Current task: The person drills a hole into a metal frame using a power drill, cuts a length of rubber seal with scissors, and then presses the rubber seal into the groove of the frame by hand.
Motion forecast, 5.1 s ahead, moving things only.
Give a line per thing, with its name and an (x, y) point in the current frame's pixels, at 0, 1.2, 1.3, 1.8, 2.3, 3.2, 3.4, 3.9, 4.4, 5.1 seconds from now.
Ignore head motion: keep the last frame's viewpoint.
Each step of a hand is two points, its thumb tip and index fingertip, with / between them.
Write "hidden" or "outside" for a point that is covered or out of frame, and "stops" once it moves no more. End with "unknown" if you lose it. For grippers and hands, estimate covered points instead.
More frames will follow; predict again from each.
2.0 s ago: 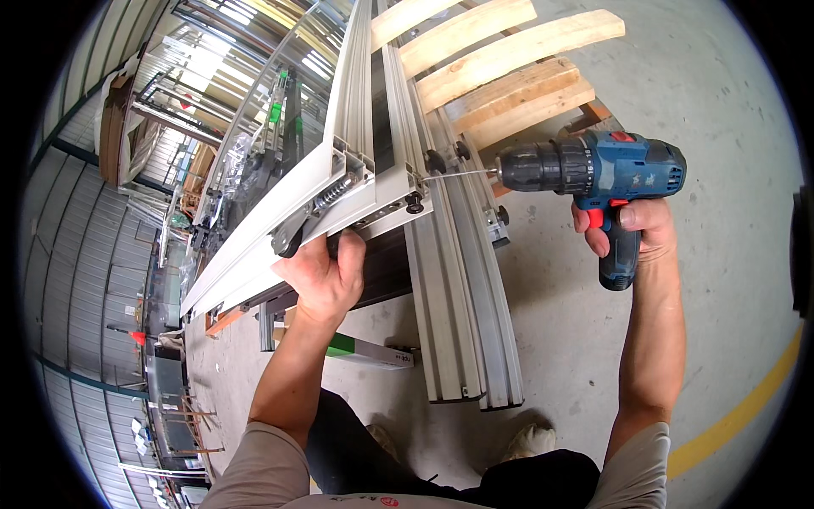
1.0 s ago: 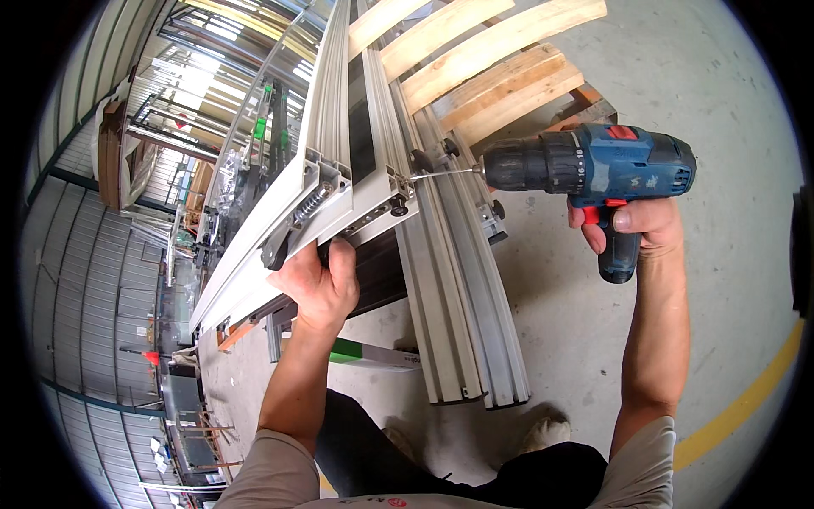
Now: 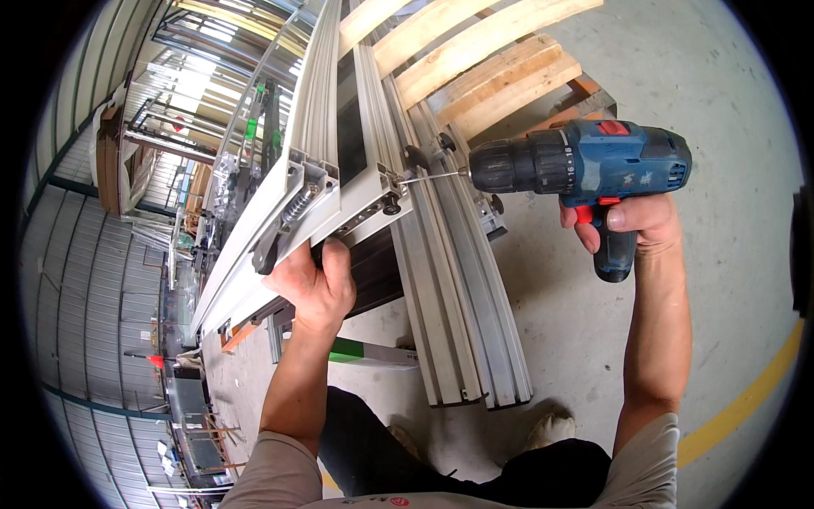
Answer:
blue cordless drill: (605, 164) (595, 101) (592, 100) (587, 103) (580, 104) (576, 116) (578, 114) (588, 122) (602, 87) (697, 103)
white metal-framed glass panels: (244, 131) (249, 128) (247, 129) (246, 128) (248, 128) (260, 81) (263, 76) (259, 77) (262, 94) (250, 112)
left hand: (319, 242)/(309, 197) (318, 241)/(306, 200) (317, 239)/(305, 199) (317, 240)/(304, 204) (319, 237)/(305, 200) (337, 235)/(325, 212) (336, 233)/(321, 215) (338, 232)/(324, 216) (354, 222)/(330, 194) (338, 235)/(323, 205)
right hand: (615, 221)/(574, 125) (618, 165)/(562, 96) (615, 164)/(565, 101) (605, 163)/(554, 96) (608, 165)/(546, 92) (598, 177)/(547, 127) (608, 178)/(560, 117) (620, 186)/(581, 123) (646, 115)/(592, 91) (724, 140)/(689, 112)

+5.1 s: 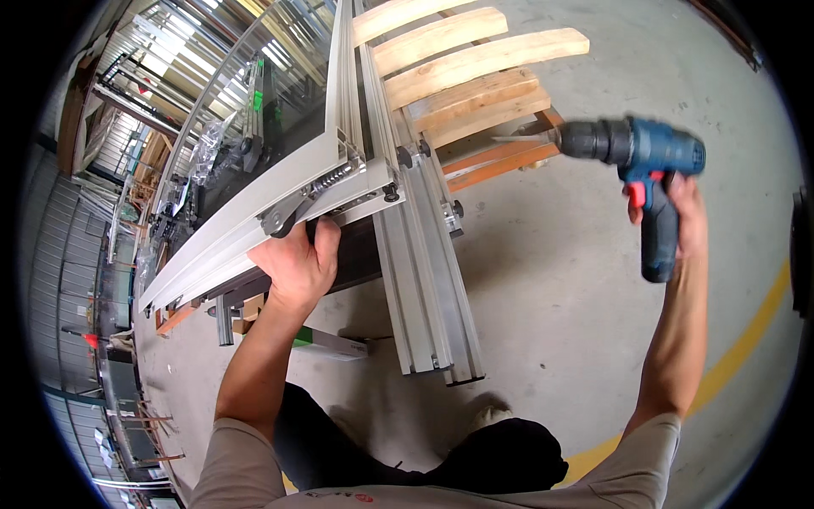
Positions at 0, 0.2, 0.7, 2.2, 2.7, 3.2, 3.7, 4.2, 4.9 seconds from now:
blue cordless drill: (649, 153) (588, 271) (544, 342) stops
white metal-framed glass panels: (254, 83) (253, 84) (269, 92) (270, 110) (237, 111) stops
dark rubber seal strip: hidden hidden (200, 227) (200, 227) (200, 227) (153, 279) (223, 377) (238, 389) (242, 400)
left hand: (320, 217)/(311, 186) (323, 218)/(312, 186) (322, 254)/(286, 216) (245, 290)/(237, 275) (148, 284)/(149, 284) (131, 296)/(139, 284) (204, 361)/(211, 362) (220, 372)/(227, 376) (225, 378)/(231, 387)
right hand: (665, 184)/(640, 158) (589, 285)/(590, 253) (556, 341)/(558, 318) (422, 224)/(408, 189) (172, 285)/(166, 271) (131, 287)/(128, 273) (210, 393)/(200, 386) (226, 400)/(218, 394) (229, 405)/(224, 400)

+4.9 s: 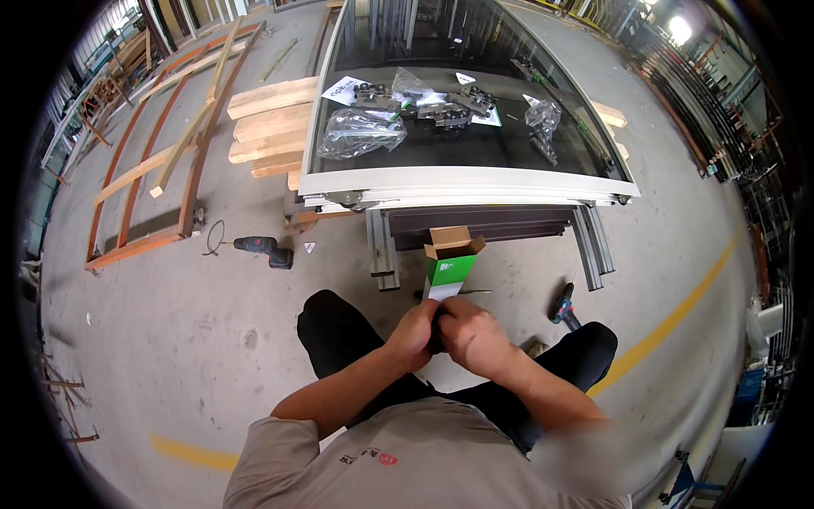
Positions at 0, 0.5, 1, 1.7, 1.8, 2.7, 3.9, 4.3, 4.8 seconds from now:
dark rubber seal strip: (436, 331) (436, 325) (438, 327) (454, 327) (453, 323) (466, 287) (456, 296) (491, 328) (508, 360)
left hand: (441, 302)/(456, 309) (436, 300)/(451, 306) (441, 301)/(455, 306) (457, 303)/(472, 310) (458, 299)/(473, 305) (464, 266)/(464, 273) (453, 283)/(460, 281) (474, 324)/(480, 322) (509, 348)/(497, 358)
right hand: (446, 333)/(446, 327) (445, 340)/(447, 334) (449, 336)/(451, 330) (458, 340)/(458, 340) (458, 340)/(460, 345) (446, 367)/(459, 370) (529, 307)/(533, 295) (505, 320)/(513, 321) (507, 362)/(514, 361)

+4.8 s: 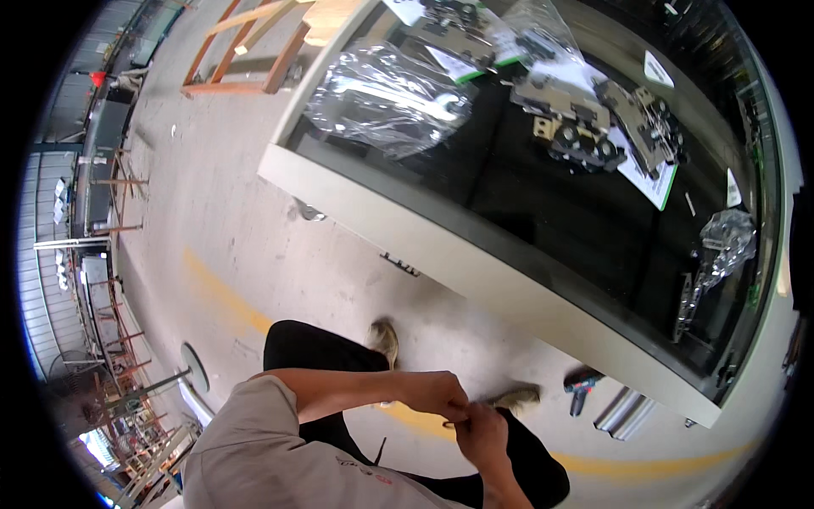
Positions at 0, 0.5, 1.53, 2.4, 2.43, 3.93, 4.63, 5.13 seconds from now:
dark rubber seal strip: (458, 419) (352, 490) hidden hidden hidden outside outside outside
left hand: (461, 419)/(448, 413) (301, 491)/(306, 493) unknown
right hand: (458, 418)/(465, 422) (374, 486)/(385, 473) unknown

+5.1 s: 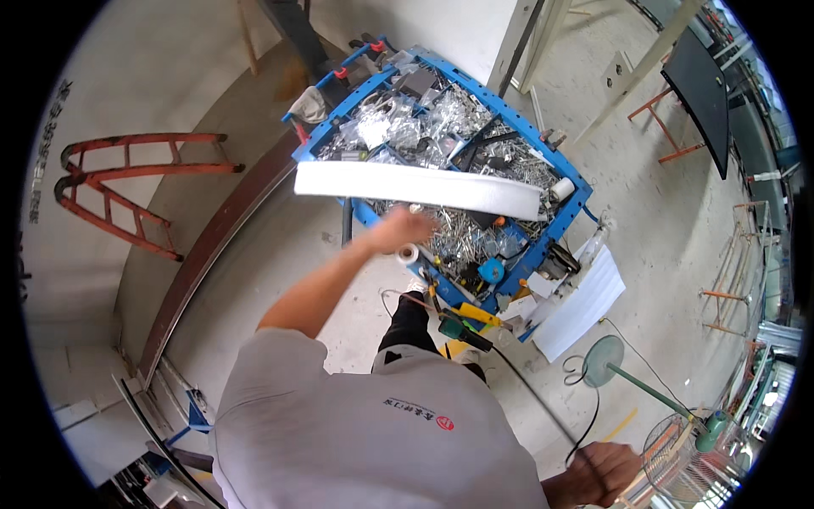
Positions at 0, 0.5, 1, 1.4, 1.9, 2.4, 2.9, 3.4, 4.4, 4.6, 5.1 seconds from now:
dark rubber seal strip: (515, 369) (499, 310) (515, 298) (520, 408) outside outside outside outside outside outside outside
large scissors with wrapped handles: hidden (388, 99) (365, 65) (482, 243) outside outside outside outside outside outside outside
left hand: (421, 234)/(426, 229) (383, 108)/(378, 106) (377, 75)/(376, 70) (468, 281)/(464, 290) outside outside outside outside outside outside outside
right hand: (617, 502)/(593, 494) (604, 394)/(582, 400) (609, 365)/(571, 403) (536, 481)/(511, 476) outside outside outside outside outside outside outside

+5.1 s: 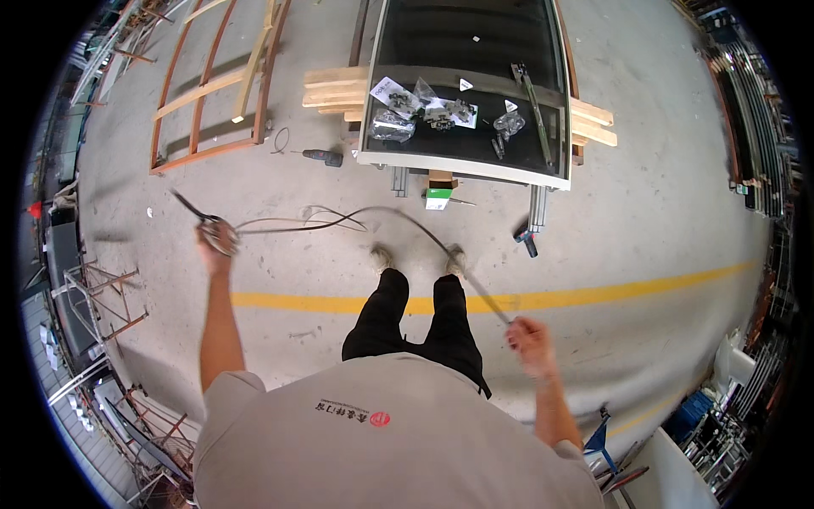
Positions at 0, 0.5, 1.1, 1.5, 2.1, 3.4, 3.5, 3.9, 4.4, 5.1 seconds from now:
dark rubber seal strip: (388, 211) (419, 223) (409, 209) (392, 197) (385, 199) (378, 205) (379, 205) (383, 204) (385, 202) (406, 205)
large scissors with wrapped handles: (206, 221) (348, 332) (377, 281) (389, 213) (403, 218) (428, 212) (430, 210) (442, 197) (448, 200) (441, 198)
left hand: (207, 226)/(215, 230) (358, 353)/(356, 353) (381, 304)/(378, 309) (394, 231)/(397, 230) (411, 229)/(409, 226) (419, 229)/(415, 221) (419, 226)/(416, 217) (410, 214)/(413, 211) (417, 213)/(417, 211) (412, 192)/(414, 194)
right hand: (515, 329)/(511, 337) (458, 342)/(463, 349) (438, 306)/(445, 311) (408, 229)/(409, 232) (426, 228)/(430, 227) (417, 230)/(418, 206) (420, 226)/(422, 203) (427, 213)/(438, 193) (432, 214)/(437, 197) (430, 210)/(429, 192)

